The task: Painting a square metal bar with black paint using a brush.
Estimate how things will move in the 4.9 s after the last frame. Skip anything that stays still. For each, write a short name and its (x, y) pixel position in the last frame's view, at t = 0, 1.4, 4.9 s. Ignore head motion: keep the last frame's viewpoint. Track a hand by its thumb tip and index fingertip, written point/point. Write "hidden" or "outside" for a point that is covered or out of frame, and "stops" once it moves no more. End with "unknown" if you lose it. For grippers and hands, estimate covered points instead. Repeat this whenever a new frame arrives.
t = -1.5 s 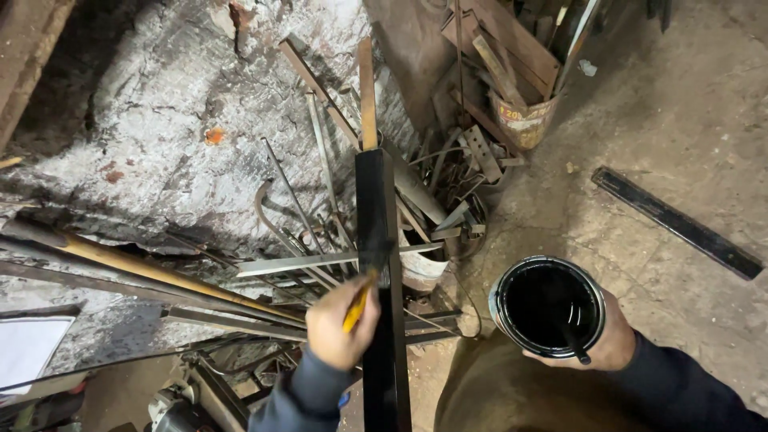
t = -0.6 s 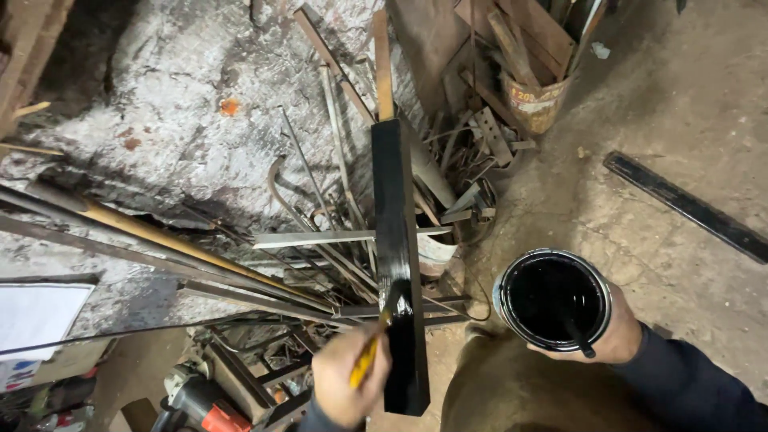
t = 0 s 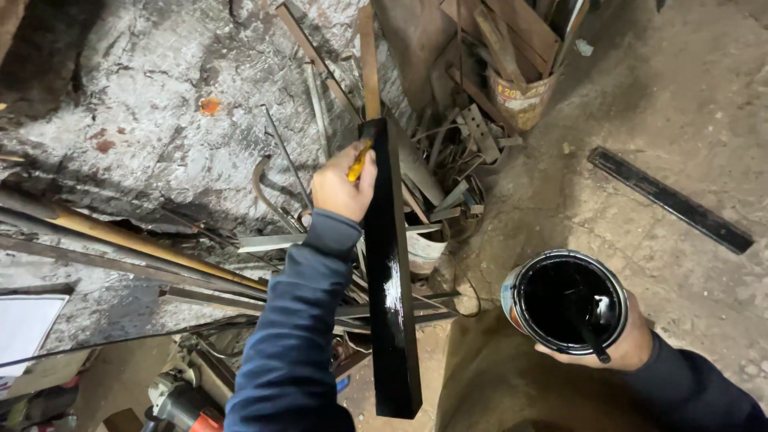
yellow-handled paintbrush: (361, 157) (372, 344) hidden
open can of black paint: (568, 304) (564, 283) hidden
square metal bar: (388, 262) (388, 262) (356, 304)
left hand: (370, 154)/(366, 142) (375, 358)/(371, 345) unknown
right hand: (546, 348)/(553, 286) (546, 337)/(532, 268) (424, 347)/(432, 346)

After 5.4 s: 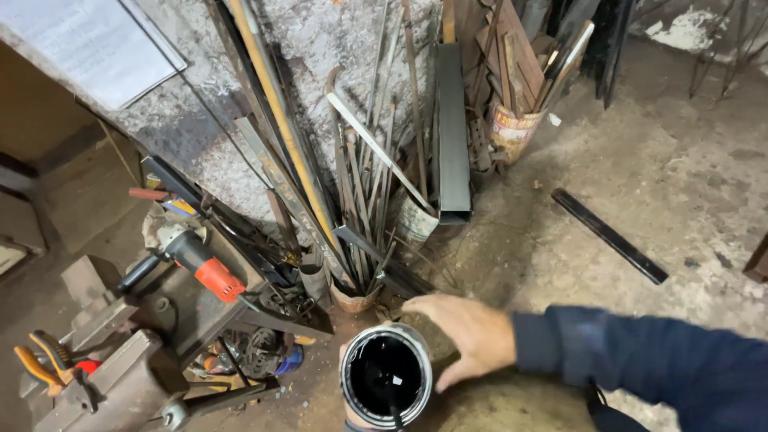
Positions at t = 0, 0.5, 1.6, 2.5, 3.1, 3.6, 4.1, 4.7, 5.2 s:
yellow-handled paintbrush: hidden (335, 333) (563, 230) (558, 215) (423, 264) (445, 251) (451, 263) (446, 230) (454, 225)
open can of black paint: (385, 377) (456, 347) (540, 283) (546, 270) (536, 255) (554, 273) (559, 280) stops
left hand: (355, 398)/(386, 388) (338, 328)/(346, 328) (572, 242)/(566, 223) (562, 228)/(553, 213) (373, 277)/(405, 267) (447, 264)/(443, 256) (453, 273)/(450, 264) (454, 246)/(447, 232) (460, 239)/(454, 227)
right hand: (441, 382)/(413, 305) (457, 374)/(450, 295) (534, 303)/(540, 236) (537, 280)/(546, 224) (539, 259)/(522, 230) (563, 253)/(525, 253) (559, 254)/(529, 244) (546, 276)/(521, 253) (554, 256)/(527, 246)

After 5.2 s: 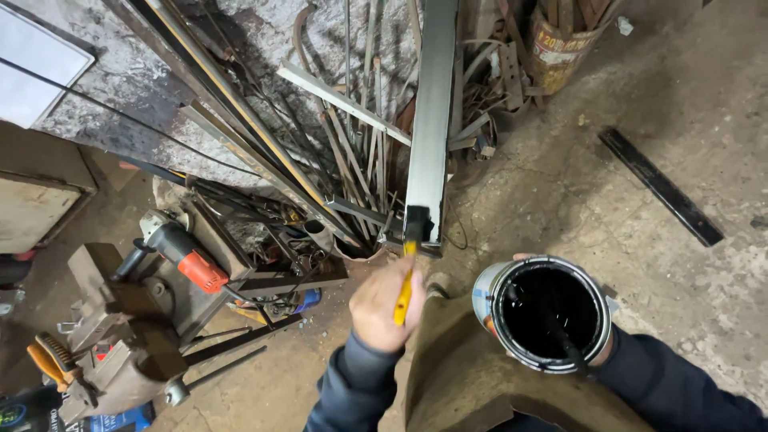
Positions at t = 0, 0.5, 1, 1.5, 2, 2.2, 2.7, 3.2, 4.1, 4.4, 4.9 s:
yellow-handled paintbrush: (409, 259) (418, 292) (418, 288) (405, 254) (361, 297) (393, 341) (515, 311) (513, 299) (474, 311) (377, 316) (397, 225)
open can of black paint: (547, 312) (551, 313) (553, 311) (550, 317) (540, 308) (517, 314) (521, 314) (519, 314) (519, 315) (521, 301) (530, 305)
left hand: (416, 276)/(408, 263) (421, 303)/(417, 289) (423, 298)/(421, 282) (413, 272)/(409, 258) (358, 318)/(345, 303) (374, 368)/(353, 339) (521, 337)/(516, 301) (519, 320)/(512, 289) (475, 322)/(456, 302) (335, 311)/(354, 302) (404, 235)/(398, 222)
right hand: (548, 282)/(519, 261) (549, 286)/(520, 261) (550, 306)/(519, 262) (553, 306)/(523, 269) (549, 282)/(521, 258) (522, 316)/(512, 261) (505, 334)/(542, 257) (506, 339)/(540, 257) (510, 337)/(537, 259) (507, 340)/(530, 255) (522, 324)/(523, 258)

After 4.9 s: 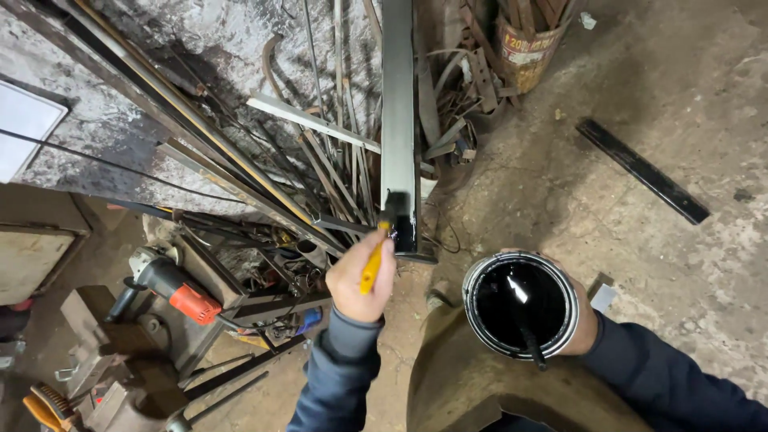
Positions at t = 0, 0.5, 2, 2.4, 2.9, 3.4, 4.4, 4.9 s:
yellow-handled paintbrush: (380, 238) (385, 253) (383, 241) (397, 251) (403, 232) (399, 262) (394, 225) (380, 202)
left hand: (388, 247)/(381, 234) (392, 259)/(386, 249) (390, 248)/(385, 235) (407, 254)/(399, 240) (411, 242)/(405, 229) (405, 266)/(398, 252) (401, 222)/(397, 215) (387, 207)/(381, 198)
right hand: (514, 325)/(510, 258) (524, 308)/(508, 257) (549, 258)/(503, 255) (545, 274)/(507, 256) (546, 272)/(505, 258) (542, 273)/(508, 254) (521, 313)/(516, 252) (546, 284)/(514, 257)

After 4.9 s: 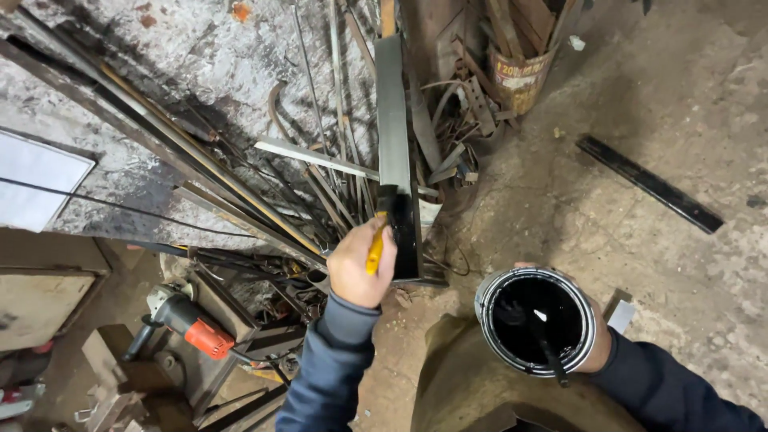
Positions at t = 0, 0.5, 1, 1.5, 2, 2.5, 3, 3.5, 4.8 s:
yellow-handled paintbrush: (380, 228) (378, 262) (392, 350) (399, 257) (393, 230) (378, 347) (505, 328) (508, 307) (409, 344)
open can of black paint: (536, 322) (537, 324) (530, 325) (539, 334) (542, 333) (523, 324) (521, 325) (521, 321) (522, 309)
left hand: (387, 232)/(381, 224) (383, 252)/(378, 245) (396, 346)/(390, 339) (409, 264)/(402, 255) (402, 238)/(395, 227) (369, 382)/(366, 353) (521, 331)/(510, 320) (521, 308)/(508, 297) (386, 363)/(383, 350)
right hand: (550, 295)/(516, 271) (555, 289)/(517, 271) (532, 315)/(510, 275) (534, 335)/(518, 279) (570, 294)/(524, 279) (520, 352)/(510, 268) (516, 348)/(532, 270) (520, 354)/(531, 266) (514, 332)/(516, 259)

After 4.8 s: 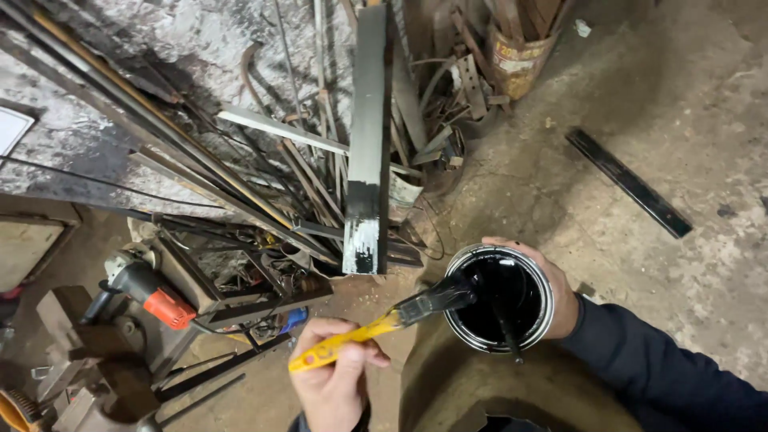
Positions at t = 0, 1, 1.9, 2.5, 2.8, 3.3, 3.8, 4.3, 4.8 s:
yellow-handled paintbrush: (378, 326) (350, 229) (330, 241) (344, 177) (343, 194) (352, 182) (358, 224) (356, 249) (359, 263)
open can of black paint: (498, 299) (500, 287) (498, 278) (493, 279) (495, 278) (493, 279) (500, 279) stops
left hand: (352, 344)/(350, 330) (359, 228)/(354, 215) (340, 234)/(337, 221) (349, 179)/(344, 169) (350, 196)/(347, 185) (363, 181)/(358, 171) (372, 211)/(369, 203) (366, 240)/(364, 230) (367, 254)/(366, 245)
right hand: (487, 321)/(497, 247) (502, 270)/(496, 236) (509, 244)/(486, 224) (494, 274)/(490, 228) (495, 270)/(492, 227) (492, 279)/(496, 225) (509, 263)/(502, 225) (520, 252)/(501, 224) (512, 263)/(508, 223)

